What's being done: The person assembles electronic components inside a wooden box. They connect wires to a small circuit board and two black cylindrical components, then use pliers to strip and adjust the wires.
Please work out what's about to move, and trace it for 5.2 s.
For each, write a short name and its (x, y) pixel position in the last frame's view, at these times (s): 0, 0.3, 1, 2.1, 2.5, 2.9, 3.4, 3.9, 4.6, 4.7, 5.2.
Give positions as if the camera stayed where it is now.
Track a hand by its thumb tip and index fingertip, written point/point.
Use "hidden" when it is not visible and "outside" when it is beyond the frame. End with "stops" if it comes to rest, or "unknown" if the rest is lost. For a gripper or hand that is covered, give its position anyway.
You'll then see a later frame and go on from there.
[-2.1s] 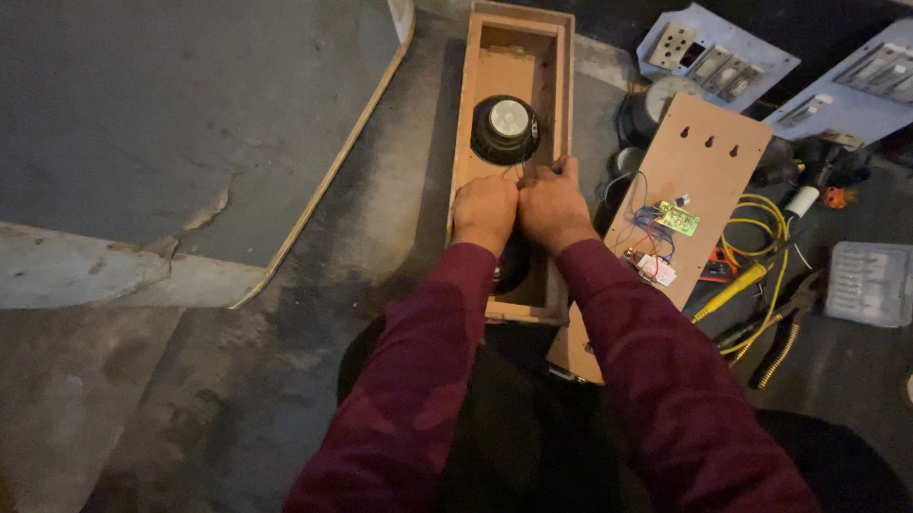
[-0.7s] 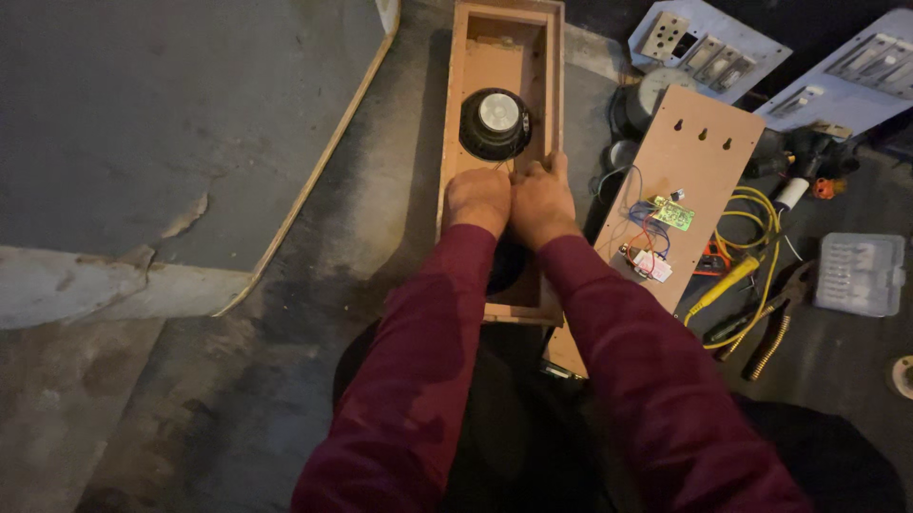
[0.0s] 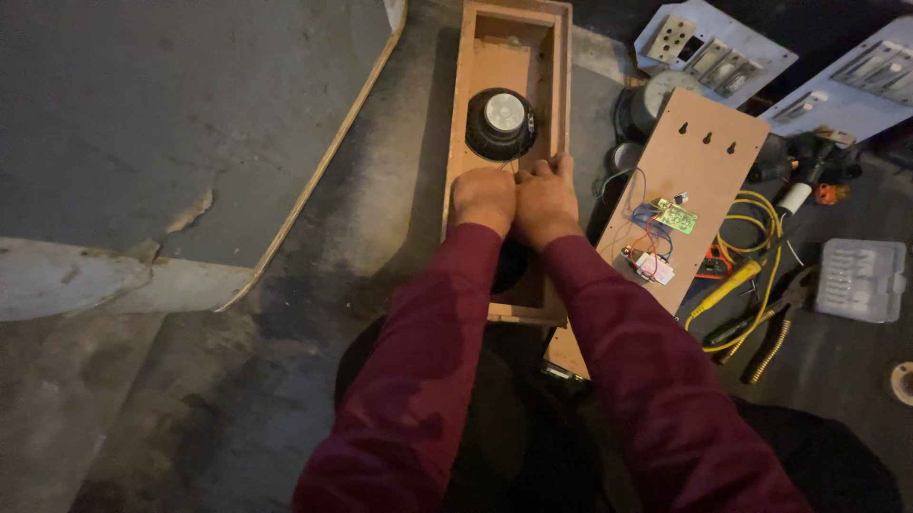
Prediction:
thin speaker wires: hidden hidden hidden hidden hidden hidden hidden hidden (518, 328) (524, 360) (526, 375)
left hand: (499, 192)/(499, 195) (501, 190)/(499, 195) (501, 196)/(501, 196) (500, 195)/(500, 194) (499, 185)/(498, 190) (496, 195)/(496, 194) (497, 192)/(498, 192) (496, 194)/(495, 193) (471, 223)/(494, 196) (473, 225)/(493, 202) (473, 227)/(484, 214)
right hand: (510, 209)/(516, 191) (509, 208)/(515, 189) (507, 213)/(512, 182) (510, 205)/(507, 175) (505, 204)/(508, 180) (506, 212)/(510, 181) (503, 205)/(503, 186) (494, 211)/(499, 189) (465, 282)/(476, 267) (449, 292)/(473, 285) (458, 276)/(448, 277)

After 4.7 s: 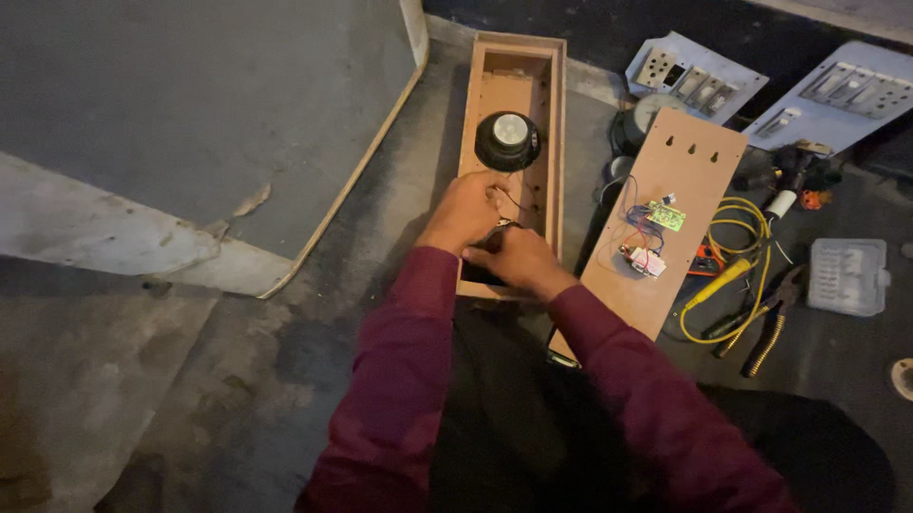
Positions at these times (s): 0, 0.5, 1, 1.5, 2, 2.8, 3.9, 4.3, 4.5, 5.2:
wooden speaker box: (512, 170) (512, 170) (515, 170) (549, 187) (584, 185) (572, 247) (570, 236) stops
small black terminal board with red clips: hidden hidden (552, 227) (605, 270) (654, 276) (662, 269) hidden hidden hidden hidden
thin speaker wires: (509, 201) (511, 215) (613, 229) (613, 229) (613, 229) (613, 229) (615, 224) (616, 218) (612, 220) (616, 228)
left hand: (488, 200)/(506, 182) (488, 202)/(498, 193) (481, 221)/(468, 212) (490, 226)/(491, 198) (514, 243)/(518, 199) (577, 314)/(566, 317) (588, 263)/(582, 267) (593, 263)/(580, 269) (594, 261)/(575, 265) (591, 230)/(583, 225)
right hand: (467, 255)/(487, 256) (476, 248)/(467, 251) (541, 220)/(549, 209) (592, 256)/(600, 249) (643, 260)/(649, 254) (637, 269)/(649, 241) (651, 291)/(656, 283) (651, 291)/(654, 280) stops

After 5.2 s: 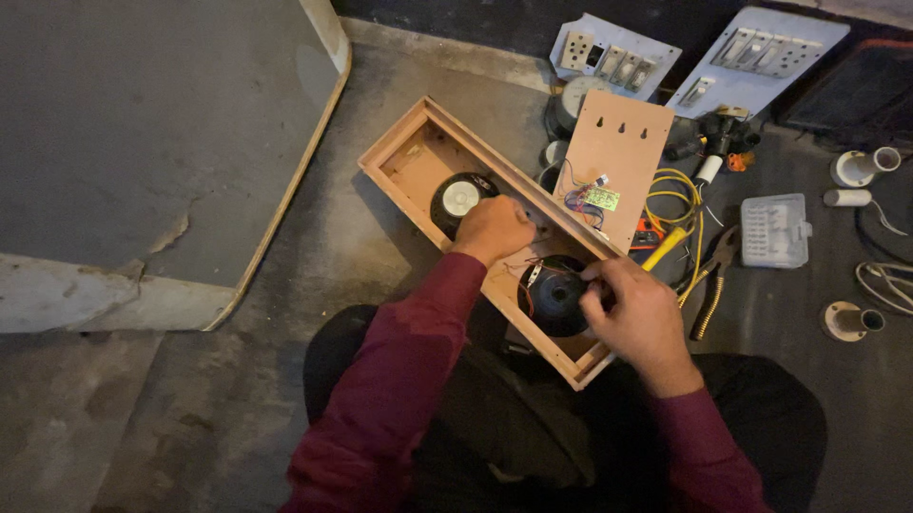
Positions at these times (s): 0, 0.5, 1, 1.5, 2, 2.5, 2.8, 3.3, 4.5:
small black terminal board with red clips: hidden hidden (619, 274) (614, 264) (539, 206) (525, 181) (521, 183) stops
thin speaker wires: (534, 242) (541, 240) (523, 237) (517, 249) (486, 239) (451, 205) (450, 199) (452, 201) (457, 205)
left hand: (528, 229)/(521, 223) (548, 242)/(536, 239) (521, 200)/(513, 214) (472, 170)/(467, 162) (483, 193)/(484, 184) (489, 185)/(489, 179) (491, 187)/(489, 183) (496, 192)/(497, 182) (496, 183)/(496, 172)
right hand: (591, 287)/(592, 273) (593, 289)/(593, 274) (584, 275)/(608, 255) (589, 279)/(607, 239) (537, 228)/(546, 179) (535, 198)/(533, 178) (532, 200)/(535, 179) (531, 196)/(535, 178) (525, 199)/(529, 179)

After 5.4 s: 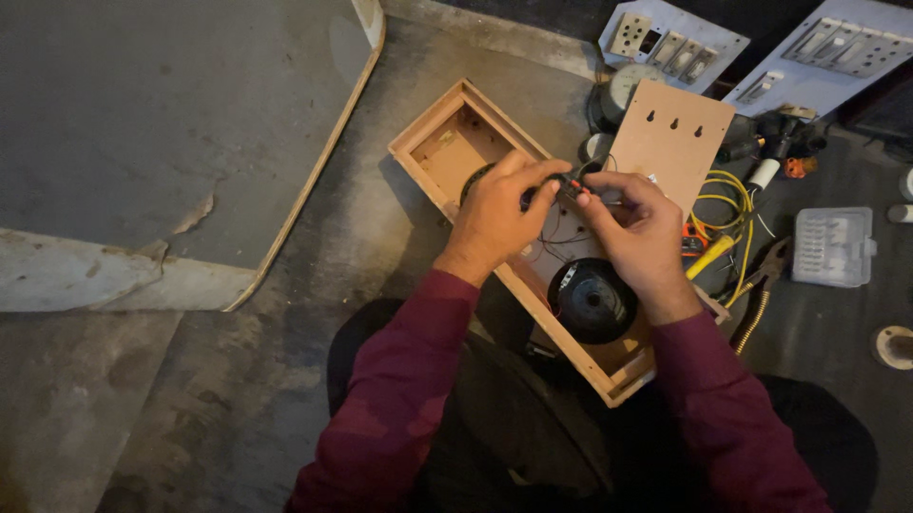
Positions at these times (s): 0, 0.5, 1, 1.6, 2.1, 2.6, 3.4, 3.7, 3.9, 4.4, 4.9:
small black terminal board with red clips: (572, 184) (571, 186) (570, 185) (571, 183) (603, 169) (633, 159) (629, 160) (632, 162) (626, 162) (612, 168) (601, 169)
thin speaker wires: (551, 228) (551, 228) (550, 229) (551, 229) (558, 225) (572, 219) (563, 218) (565, 218) (565, 215) (599, 201) (590, 196)
left hand: (554, 184)/(565, 162) (556, 182)/(556, 167) (552, 184)/(556, 167) (553, 189)/(551, 170) (549, 182)/(545, 152) (538, 252)/(551, 227) (515, 235)/(517, 215) (517, 199)/(506, 194) (544, 185)/(540, 180) (594, 199)/(595, 187) (582, 187)/(590, 176)
right hand: (584, 200)/(588, 181) (585, 199)/(588, 181) (585, 197)/(589, 181) (586, 194)/(593, 181) (613, 179)/(619, 173) (650, 169)/(654, 166) (645, 170)/(650, 168) (648, 170)/(653, 169) (642, 174)/(645, 170) (630, 182)/(632, 168) (614, 189)/(623, 169)

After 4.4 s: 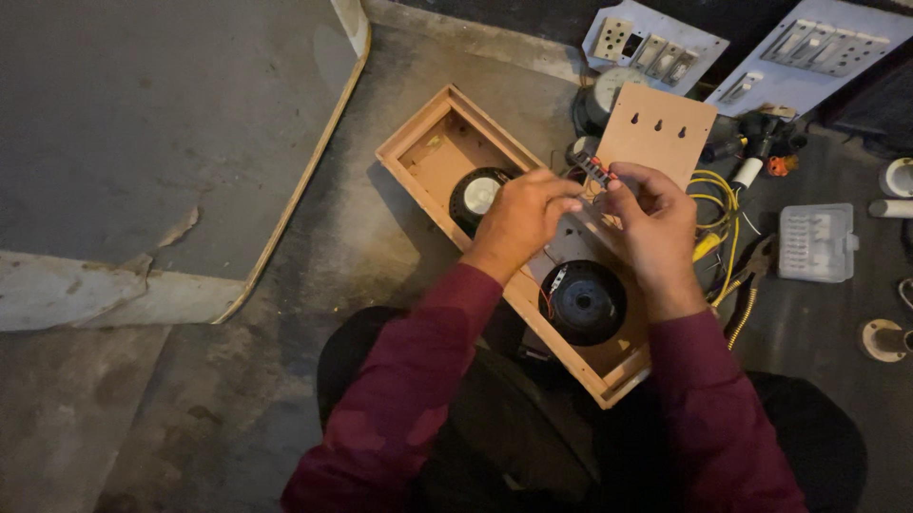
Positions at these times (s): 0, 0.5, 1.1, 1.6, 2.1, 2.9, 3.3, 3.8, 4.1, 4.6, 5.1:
small black terminal board with red clips: (595, 171) (584, 172) stops
thin speaker wires: (583, 204) (574, 199) (570, 200) (562, 222) (565, 218) (566, 218) (566, 220) (568, 221) (567, 228) (565, 231) (547, 215)
left hand: (578, 202)/(579, 189) (566, 190)/(573, 179) (569, 188)/(565, 165) (565, 177)/(561, 160) (569, 183)/(567, 164) (570, 188)/(566, 170) (568, 188)/(568, 177) (568, 188)/(567, 175) (572, 188)/(577, 153) (572, 193)/(570, 162) (547, 159)/(537, 151)
right hand: (613, 184)/(614, 170) (598, 191)/(605, 171) (591, 194)/(599, 169) (585, 201)/(588, 179) (587, 192)/(597, 172) (592, 192)/(601, 169) (594, 192)/(602, 171) (596, 192)/(603, 173) (592, 192)/(596, 170) (587, 195)/(593, 174) (596, 192)/(605, 172)

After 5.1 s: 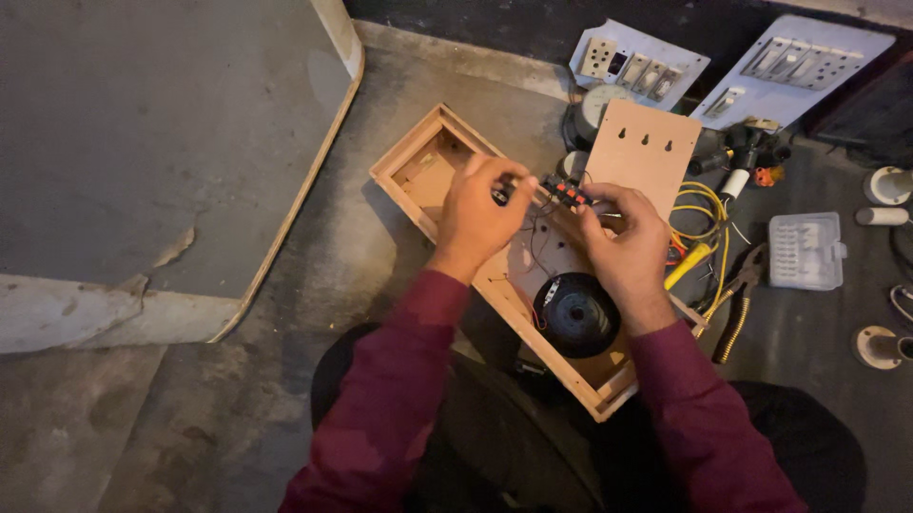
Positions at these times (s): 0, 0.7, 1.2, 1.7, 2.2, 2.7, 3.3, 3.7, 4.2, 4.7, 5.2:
left hand: (534, 179)/(525, 171) (536, 194)/(536, 183) (530, 195)/(533, 186) (540, 194)/(537, 185) (534, 192)/(532, 188) (537, 195)/(533, 188) (539, 196)/(535, 179) (540, 199)/(539, 182) (539, 197)/(542, 180) (545, 199)/(540, 176) (539, 197)/(538, 188)

